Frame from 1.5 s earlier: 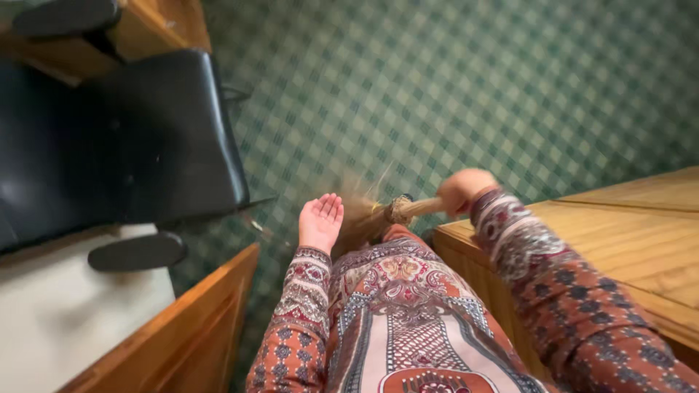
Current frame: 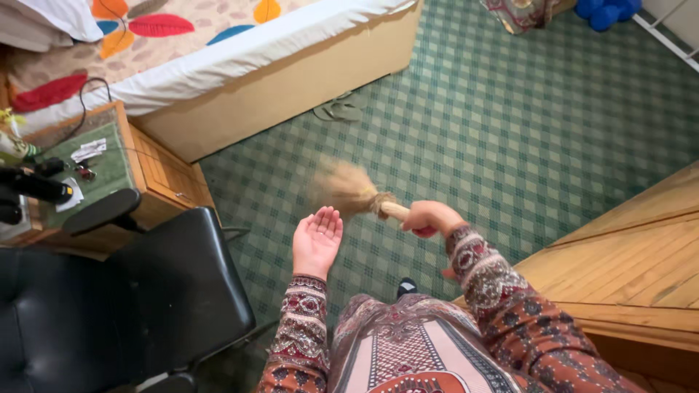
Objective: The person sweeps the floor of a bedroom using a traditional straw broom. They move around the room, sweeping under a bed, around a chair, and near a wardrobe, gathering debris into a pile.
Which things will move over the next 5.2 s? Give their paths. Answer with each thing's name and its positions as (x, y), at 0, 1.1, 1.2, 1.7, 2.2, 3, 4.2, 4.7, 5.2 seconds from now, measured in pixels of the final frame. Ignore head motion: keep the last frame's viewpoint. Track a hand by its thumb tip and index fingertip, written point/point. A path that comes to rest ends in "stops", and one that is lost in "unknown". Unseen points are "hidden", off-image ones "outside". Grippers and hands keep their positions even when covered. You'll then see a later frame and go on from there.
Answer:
straw broom with pink-tipped handle: (369, 200) (423, 65) (426, 49) (446, 0) outside (415, 12) (412, 18) outside (404, 36)
left hand: (312, 217)/(323, 210) (346, 92)/(364, 87) (336, 80)/(352, 75) (343, 22)/(354, 21) outside outside (332, 11)/(336, 7) (324, 40)/(330, 38) (347, 83)/(352, 79)
right hand: (403, 229)/(415, 231) (432, 55)/(432, 57) (439, 45)/(439, 45) outside outside outside outside (408, 28)/(413, 26) (448, 26)/(449, 27)

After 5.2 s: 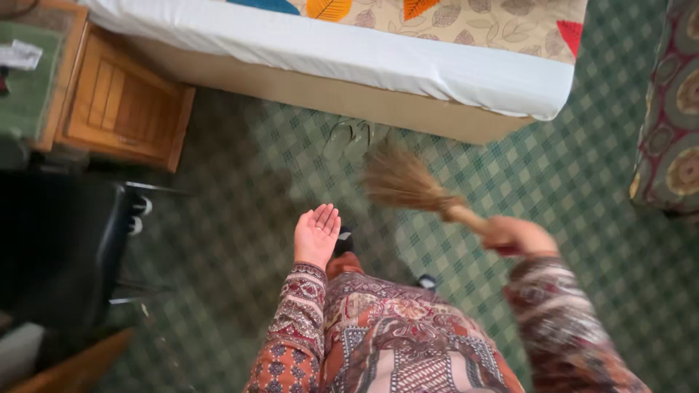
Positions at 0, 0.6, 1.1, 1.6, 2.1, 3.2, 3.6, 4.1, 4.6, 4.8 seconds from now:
straw broom with pink-tipped handle: (431, 196) (443, 229) (472, 205) (432, 228) (410, 243) (438, 216) (426, 189) (420, 154) (429, 133) (426, 144)
left hand: (309, 211)/(323, 207) (373, 299)/(381, 293) (361, 330)/(369, 323) (379, 320)/(387, 314) (360, 360)/(368, 349) (284, 240)/(301, 230) (276, 159)/(292, 158) (278, 94)/(290, 95) (344, 6)/(354, 11) (351, 9)/(359, 14)
right hand: (483, 241)/(485, 240) (521, 265)/(517, 253) (492, 248)/(498, 251) (518, 280)/(512, 256) (432, 300)/(438, 301) (449, 222)/(447, 225) (437, 185)/(441, 190) (422, 151)/(422, 152) (441, 132)/(441, 135) (435, 142)/(434, 144)

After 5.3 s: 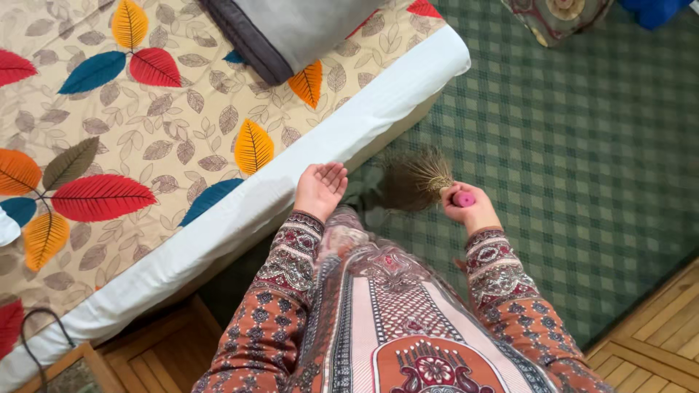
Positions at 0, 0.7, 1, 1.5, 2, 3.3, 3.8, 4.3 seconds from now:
straw broom with pink-tipped handle: (437, 183) (449, 211) (435, 205) (439, 215) (482, 203) (463, 299) (464, 255) (476, 349)
left hand: (320, 166)/(331, 165) (321, 168)/(332, 168) (308, 162)/(319, 162) (312, 147)/(323, 148) (323, 153)/(333, 155) (397, 385)/(402, 365) outside outside
right hand: (456, 182)/(454, 187) (483, 199)/(482, 200) (456, 204)/(458, 206) (476, 213)/(477, 216) (515, 204)/(516, 208) (541, 304)/(513, 288) (542, 248)/(539, 249) (510, 338)/(517, 337)

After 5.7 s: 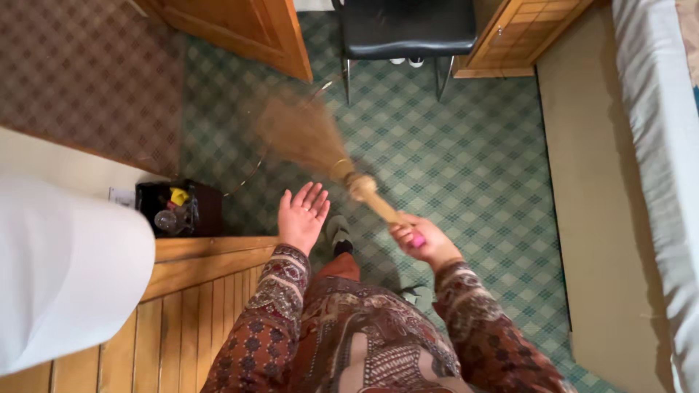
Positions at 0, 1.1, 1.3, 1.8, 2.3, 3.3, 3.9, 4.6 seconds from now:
straw broom with pink-tipped handle: (339, 166) (455, 203) (460, 191) (475, 93) (402, 29) (329, 12) outside (419, 86)
left hand: (288, 192)/(310, 185) (337, 144)/(357, 145) (335, 110)/(355, 114) (360, 37)/(376, 49) outside (321, 6)/(319, 21) (302, 24)/(299, 43) (365, 15)/(361, 29)
right hand: (402, 213)/(394, 222) (443, 208)/(446, 210) (472, 197)/(474, 198) (441, 91)/(442, 97) (406, 43)/(396, 43) (281, 24)/(278, 19) outside (385, 73)/(380, 75)

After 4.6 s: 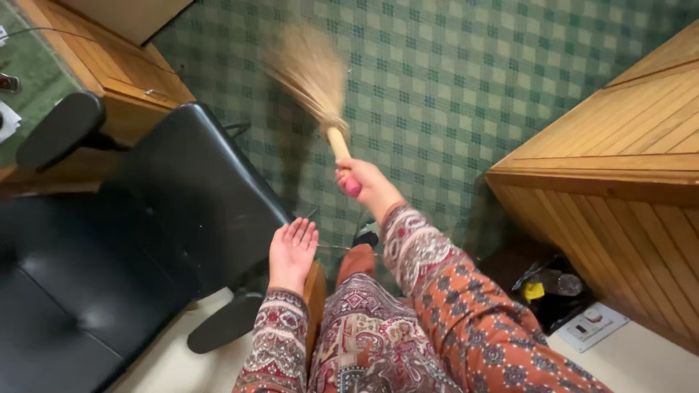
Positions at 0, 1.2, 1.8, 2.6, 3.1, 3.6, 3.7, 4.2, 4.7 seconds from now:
straw broom with pink-tipped handle: (325, 111) (396, 174) (402, 144) (456, 239) outside (505, 373) outside outside outside
left hand: (285, 226)/(299, 221) (272, 185)/(293, 177) (322, 185)/(339, 181) (399, 227)/(407, 231) (439, 293)/(443, 293) (455, 323)/(458, 325) (471, 344)/(473, 346) (468, 362)/(471, 371) (442, 336)/(447, 342)
right hand: (334, 160)/(337, 164) (332, 155)/(333, 159) (392, 191)/(394, 197) (452, 282)/(450, 289) (488, 346)/(488, 347) outside outside outside outside

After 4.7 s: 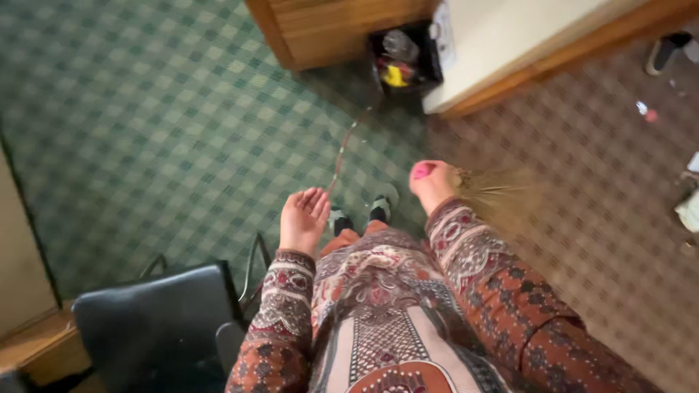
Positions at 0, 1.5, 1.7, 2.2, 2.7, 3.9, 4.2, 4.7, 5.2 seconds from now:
straw broom with pink-tipped handle: (472, 188) (267, 182) (323, 160) (367, 225) (323, 257) (425, 220) (391, 260) (397, 205) (411, 224)
left hand: (300, 190)/(313, 188) (291, 232)/(299, 223) (324, 249)/(334, 242) (333, 273)/(344, 262) (307, 310)/(317, 298) (332, 293)/(342, 286) (341, 291)/(347, 282) (366, 285)/(377, 275) (357, 283)/(367, 273)
right hand: (426, 157)/(431, 160) (296, 216)/(302, 218) (345, 185)/(351, 189) (349, 267)/(352, 270) (350, 252)/(349, 256) (406, 232)/(409, 234) (355, 309)/(356, 308) (421, 241)/(427, 242) (378, 266)/(385, 270)

